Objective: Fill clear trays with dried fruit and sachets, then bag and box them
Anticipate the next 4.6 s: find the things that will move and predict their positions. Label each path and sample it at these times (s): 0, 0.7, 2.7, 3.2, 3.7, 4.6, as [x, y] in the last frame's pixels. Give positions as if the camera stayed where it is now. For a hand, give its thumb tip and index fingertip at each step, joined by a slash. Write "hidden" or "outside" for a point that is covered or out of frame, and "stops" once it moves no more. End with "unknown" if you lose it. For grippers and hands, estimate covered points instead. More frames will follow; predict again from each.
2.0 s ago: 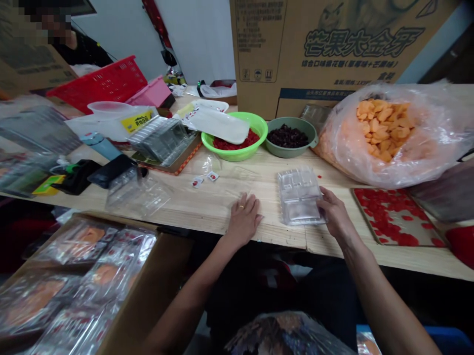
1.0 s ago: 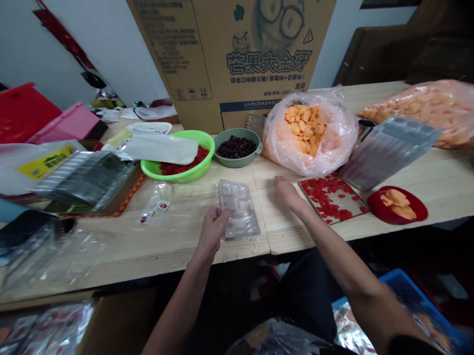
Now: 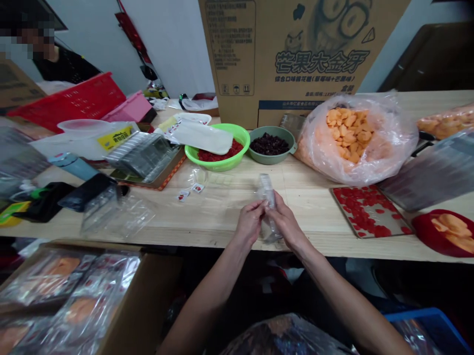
stack of clear plastic trays: [268, 207] [306, 206] hidden hidden [295, 215] [246, 198]
left hand: [270, 202]/[269, 202] [248, 197]/[247, 199] [251, 205]/[242, 191] [215, 195]/[207, 188] [180, 186]/[182, 178] [248, 206]/[248, 213]
right hand: [264, 206]/[266, 189] [310, 202]/[312, 182] unknown

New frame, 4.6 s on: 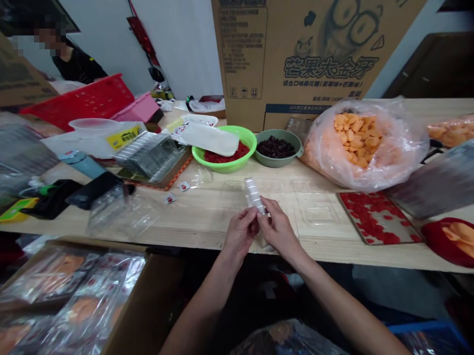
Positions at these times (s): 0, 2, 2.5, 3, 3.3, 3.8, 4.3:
clear plastic tray: [302, 211] [302, 211] [302, 211] [285, 202] [282, 211] stops
clear plastic tray: [259, 206] [259, 206] [259, 206] [259, 206] [250, 208] [242, 207] [250, 210]
left hand: [258, 208]/[257, 215] [230, 221]/[228, 204] [278, 221]/[279, 205] [282, 225]/[281, 211] [273, 236]/[276, 222] [241, 237]/[241, 213] [247, 243]/[246, 224]

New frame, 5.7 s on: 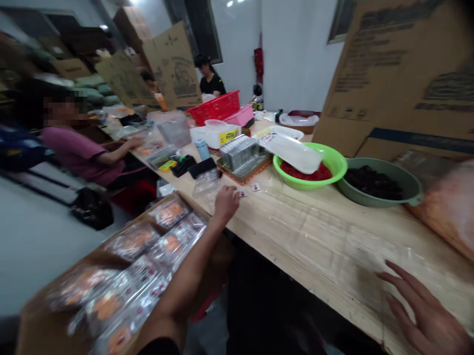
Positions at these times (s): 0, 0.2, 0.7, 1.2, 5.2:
left hand: [237, 193]/[237, 190] [255, 207]/[255, 200] [266, 211]/[270, 209] [267, 212]/[271, 211] unknown
right hand: [386, 298]/[374, 276] [368, 245]/[355, 234] [360, 184]/[357, 180] [355, 184]/[360, 184] [268, 189]/[267, 189]

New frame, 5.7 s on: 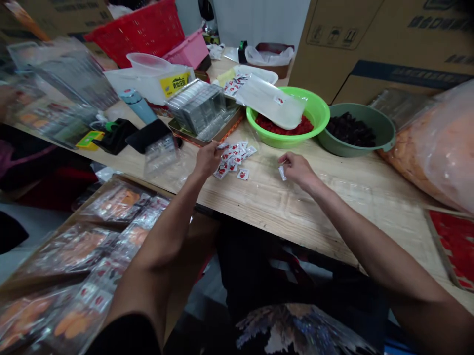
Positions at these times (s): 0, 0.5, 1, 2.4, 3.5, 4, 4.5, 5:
white and red sachet: [282, 173] [279, 183] [266, 178] hidden [264, 173] stops
white and red sachet: hidden hidden hidden hidden hidden hidden [286, 153] [384, 206]
left hand: [222, 151]/[224, 148] [249, 160]/[249, 163] [259, 175]/[259, 173] [221, 157]/[222, 148] [311, 212]/[314, 190] [220, 175]/[225, 171] [220, 169]/[218, 165] [331, 185]/[341, 181]
right hand: [285, 168]/[278, 163] [295, 184]/[282, 175] [282, 181]/[278, 180] [262, 169]/[260, 164] [328, 209]/[315, 198] [235, 171]/[229, 165] [286, 155]/[281, 156] [387, 202]/[376, 201]

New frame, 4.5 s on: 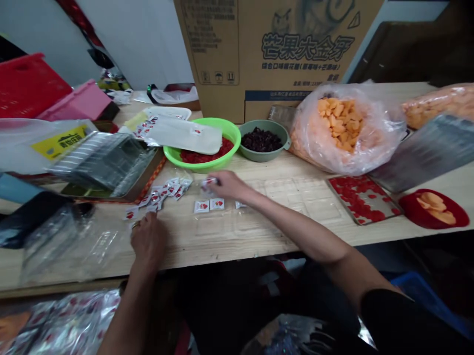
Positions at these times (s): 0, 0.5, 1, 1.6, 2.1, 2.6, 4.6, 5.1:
white and red sachet: hidden [267, 198] [285, 196] [278, 203] stops
white and red sachet: hidden [299, 197] [299, 197] [299, 197] [299, 197] [296, 186] [295, 203] [295, 203]
white and red sachet: [208, 183] [296, 194] [311, 194] [329, 193] stops
left hand: [153, 222]/[152, 218] [259, 194]/[265, 187] [278, 196]/[289, 188] [318, 196]/[313, 192] [299, 188]/[301, 181] [296, 191]/[298, 184] [204, 157]/[203, 163] [196, 179]/[201, 178]
right hand: [210, 185]/[208, 186] [302, 189]/[297, 191] unknown

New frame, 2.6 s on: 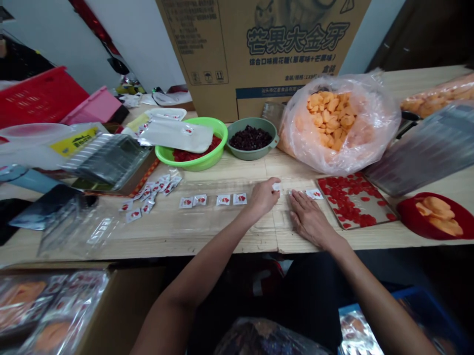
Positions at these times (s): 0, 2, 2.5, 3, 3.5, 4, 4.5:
white and red sachet: [277, 186] [276, 203] stops
handful of dark dried fruit: hidden hidden [256, 141] [231, 157] [208, 182] [207, 190] [204, 183]
left hand: [277, 192]/[280, 184] [190, 156]/[191, 162] [179, 176]/[185, 176] [191, 184]/[195, 181] [190, 187]/[191, 184] [195, 196]/[199, 190] [201, 184]/[205, 181]

